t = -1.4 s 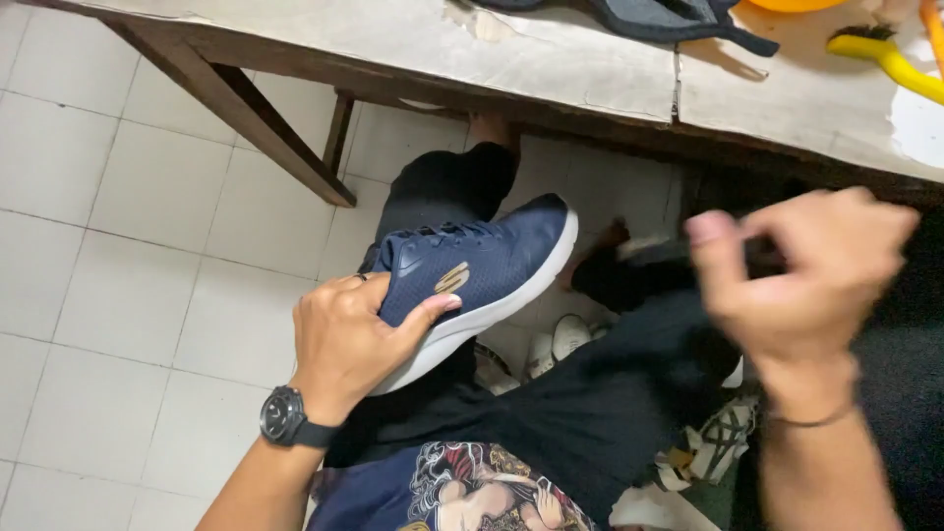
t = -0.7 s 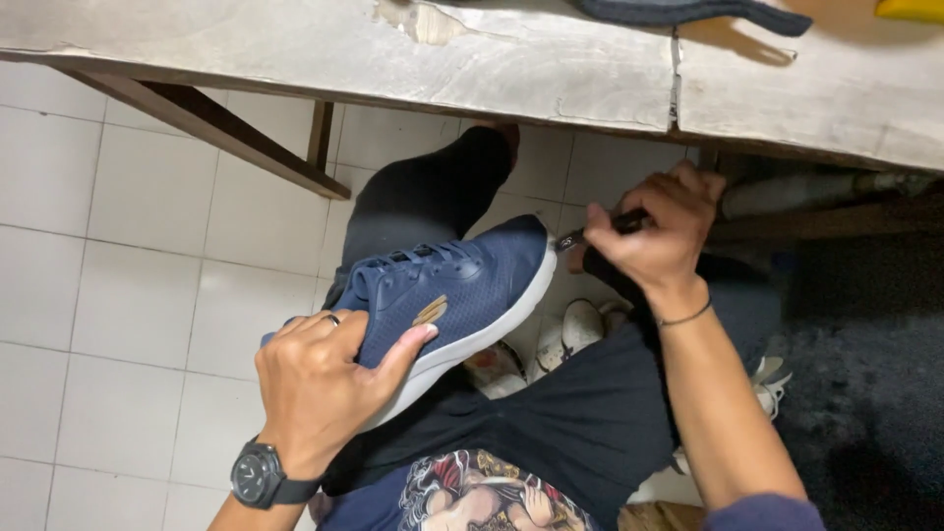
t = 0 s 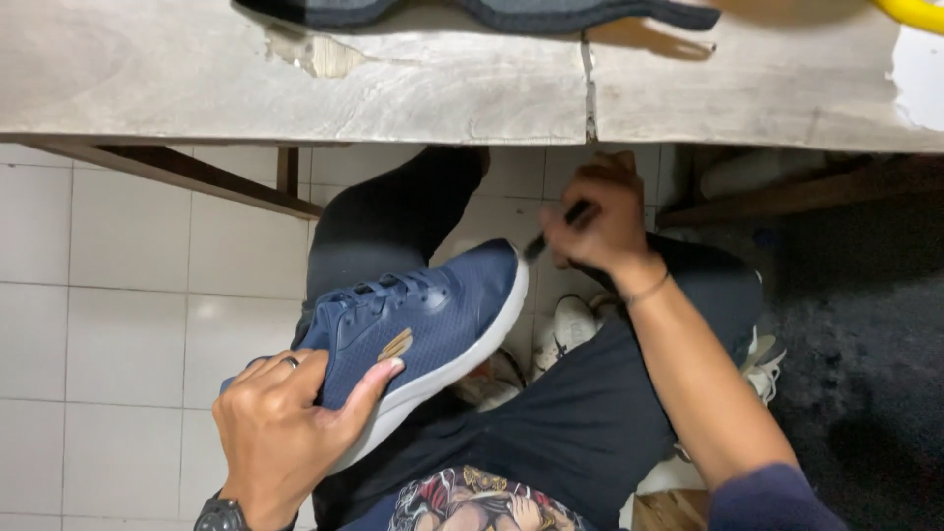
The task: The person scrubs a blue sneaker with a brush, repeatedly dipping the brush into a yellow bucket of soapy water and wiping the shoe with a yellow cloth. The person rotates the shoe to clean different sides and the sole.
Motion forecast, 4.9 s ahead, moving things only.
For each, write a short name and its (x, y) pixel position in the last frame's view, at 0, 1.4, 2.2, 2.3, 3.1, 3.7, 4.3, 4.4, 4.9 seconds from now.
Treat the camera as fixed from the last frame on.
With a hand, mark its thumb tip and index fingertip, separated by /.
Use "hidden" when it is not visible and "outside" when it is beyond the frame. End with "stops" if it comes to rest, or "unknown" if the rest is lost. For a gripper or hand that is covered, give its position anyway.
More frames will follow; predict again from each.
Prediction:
black scrubbing brush: (568, 221) (563, 280) (505, 334) (557, 294) (579, 305) (498, 350) (549, 309) (493, 346) (484, 353)
left hand: (395, 360)/(311, 411) (395, 350)/(328, 403) (398, 361)/(363, 391) (384, 362)/(346, 396) (380, 357)/(351, 395) (385, 359)/(359, 389) (374, 358)/(352, 388) stops
right hand: (547, 208)/(570, 219) (546, 257)/(561, 284) (476, 312)/(529, 326) (525, 273)/(568, 291) (552, 277)/(595, 305) (473, 323)/(519, 345) (525, 285)/(560, 309) (466, 324)/(509, 346) (453, 335)/(499, 353)

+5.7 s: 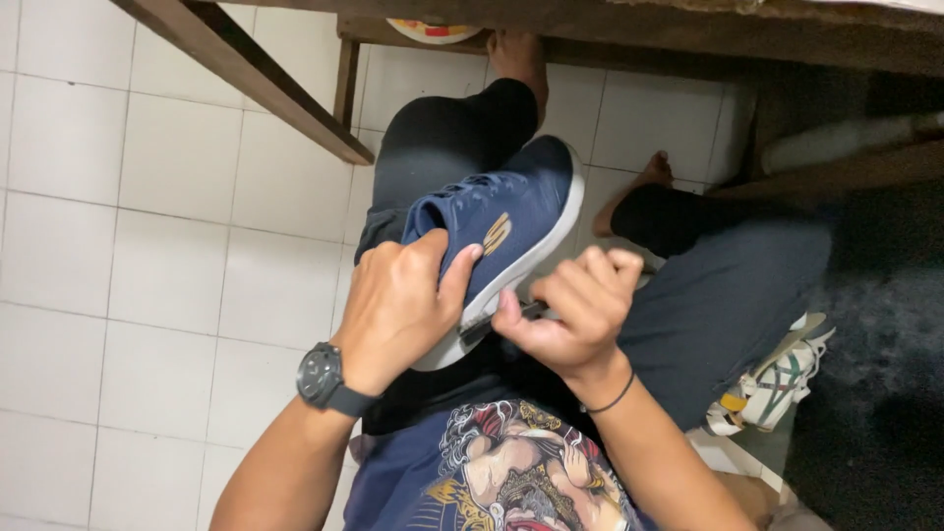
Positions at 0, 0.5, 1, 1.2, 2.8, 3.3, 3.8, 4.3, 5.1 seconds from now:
blue sneaker with white sole: (487, 243) (491, 242) (486, 244) (491, 240) (485, 222) (491, 222) (496, 222) stops
black scrubbing brush: (525, 313) (540, 313) (552, 303) (593, 270) hidden (569, 252) (553, 280) (526, 314) (518, 318)
left hand: (468, 246)/(439, 279) (467, 242)/(442, 274) (456, 239)/(438, 275) (460, 235)/(441, 271) (443, 279)/(414, 298) (462, 263)/(432, 303) (481, 262)/(445, 295) (481, 260)/(449, 291) (490, 249)/(437, 286)
right hand: (502, 288)/(538, 312) (516, 284)/(544, 314) (534, 271)/(551, 305) (580, 238)/(590, 277) (579, 482)/(565, 471) (522, 256)/(558, 261) (521, 261)/(557, 276) (509, 271)/(544, 291) (518, 275)/(540, 295)

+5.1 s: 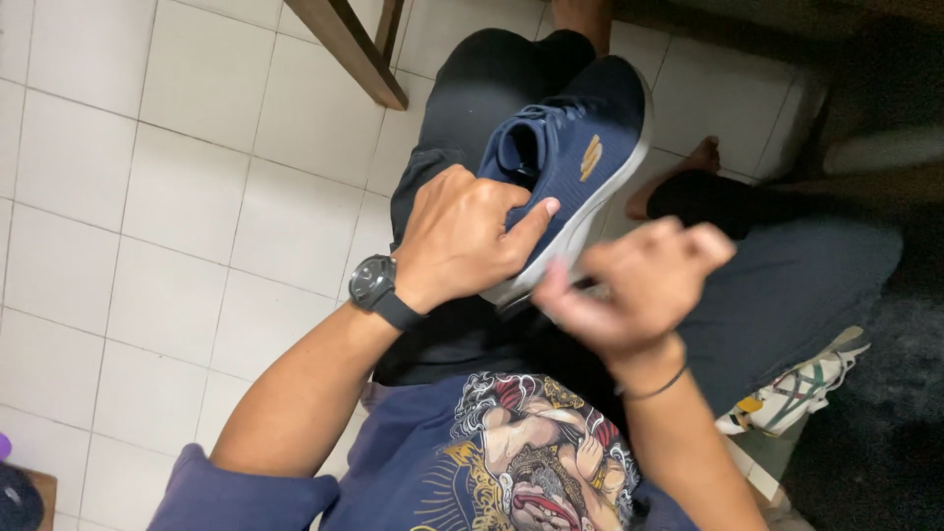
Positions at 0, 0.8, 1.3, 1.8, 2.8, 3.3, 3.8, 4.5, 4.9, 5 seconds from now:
blue sneaker with white sole: (569, 170) (574, 171) (577, 171) (571, 172) (550, 192) (558, 191) (562, 192) (550, 212) stops
black scrubbing brush: (572, 286) (603, 290) (588, 301) (573, 319) (617, 280) (641, 256) (650, 240) (718, 196) (644, 232) (729, 177)
left hand: (550, 205)/(484, 240) (551, 199)/(486, 236) (551, 199)/(486, 235) (549, 201)/(486, 239) (513, 211)/(457, 260) (510, 225)/(460, 267) (513, 226)/(462, 266) (501, 241)/(449, 279) stops
right hand: (581, 238)/(602, 263) (595, 255)/(615, 270) (588, 264)/(610, 280) (598, 273)/(614, 283) (607, 229)/(640, 239) (625, 217)/(656, 228) (636, 204)/(664, 209) (675, 174)/(696, 184) (635, 188)/(671, 184) (672, 162)/(700, 160)

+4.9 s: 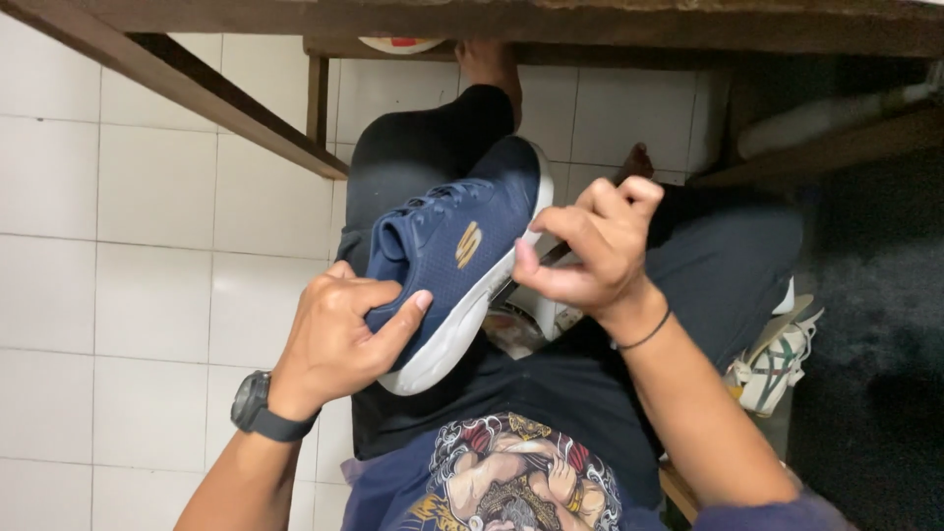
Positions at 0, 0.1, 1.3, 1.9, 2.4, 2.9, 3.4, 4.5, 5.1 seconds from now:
blue sneaker with white sole: (460, 258) (459, 255) (421, 292) (432, 280) (458, 262) (456, 263) (458, 262) (464, 260) (467, 258)
black scrubbing brush: (549, 258) (606, 196) (594, 162) (569, 240) (521, 296) (544, 265) (510, 308) (516, 327) (574, 277)
left hand: (420, 294)/(378, 340) (418, 291)/(377, 338) (359, 326)/(300, 360) (376, 320)/(314, 356) (415, 290)/(371, 335) (422, 288)/(384, 332) (423, 292)/(386, 340) (435, 290)/(400, 337) (425, 281)/(395, 328)
right hand: (532, 221)/(559, 212) (557, 192)/(578, 186) (569, 154)/(584, 131) (552, 214)/(567, 182) (521, 248)/(541, 234) (533, 232)/(549, 218) (508, 267)/(525, 241) (500, 292)/(518, 271) (542, 259)/(573, 249)

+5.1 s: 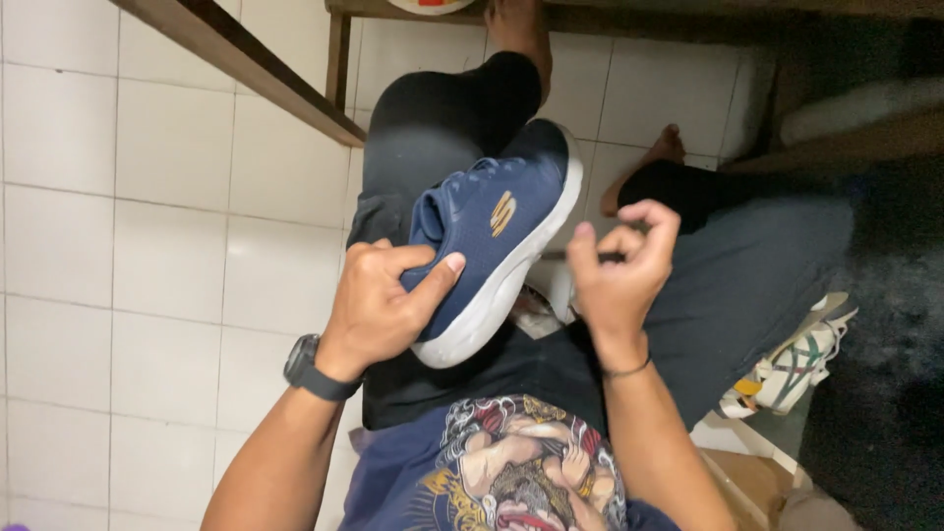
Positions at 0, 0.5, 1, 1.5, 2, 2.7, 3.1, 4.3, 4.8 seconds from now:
blue sneaker with white sole: (494, 233) (496, 229) (497, 225) (498, 226) (506, 223) (509, 223) (499, 234) (478, 233) (449, 241)
black scrubbing brush: (605, 260) (597, 267) (584, 279) (584, 300) (587, 297) (550, 308) (610, 242) outside hidden
left hand: (449, 255)/(415, 303) (451, 247)/(418, 299) (456, 236)/(423, 286) (481, 227)/(446, 276) (495, 230)/(450, 270) (491, 240)/(446, 280) (470, 246)/(437, 292) (442, 269)/(390, 305) (386, 291)/(382, 295)
right hand: (571, 239)/(606, 230) (560, 250)/(594, 238) (552, 261)/(592, 251) (533, 286)/(572, 276) (564, 282)/(592, 259) (530, 279)/(556, 251) (568, 231)/(600, 199) outside outside

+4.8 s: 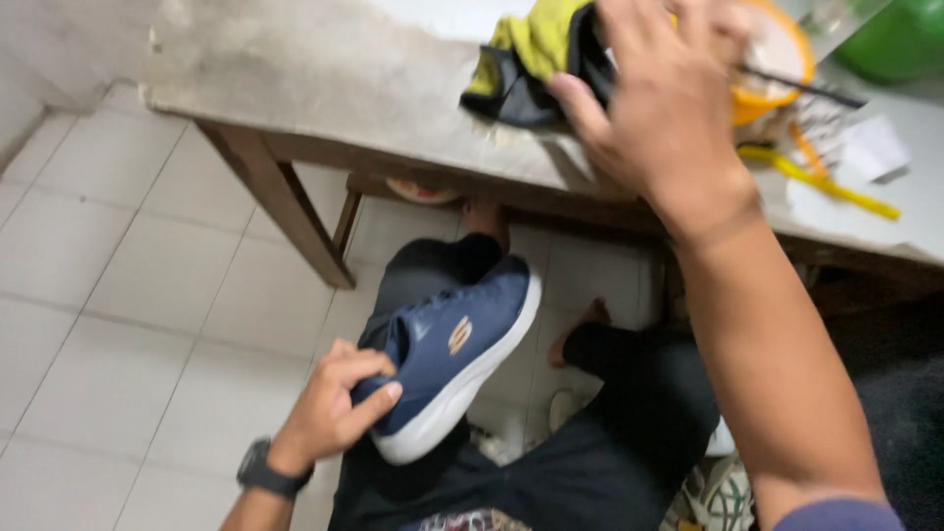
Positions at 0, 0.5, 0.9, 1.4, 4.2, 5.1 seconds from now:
blue sneaker with white sole: (450, 351) (443, 321) (449, 330) (449, 347) (426, 381) (445, 386)
black scrubbing brush: (797, 84) hidden hidden hidden hidden (565, 305)
yellow and grey cloth: (543, 66) (448, 376) (470, 384) (499, 353) (560, 167) (560, 167)
left hand: (399, 386)/(390, 393) (403, 363)/(381, 390) (413, 360)/(386, 393) (406, 355)/(382, 392) (476, 303)/(437, 330) (500, 314)/(470, 336)
right hand: (566, 87)/(598, 29) (394, 467)/(398, 439) (407, 475)/(419, 443) (487, 376)/(492, 383) (717, 316)/(704, 296) (545, 301)/(572, 308)

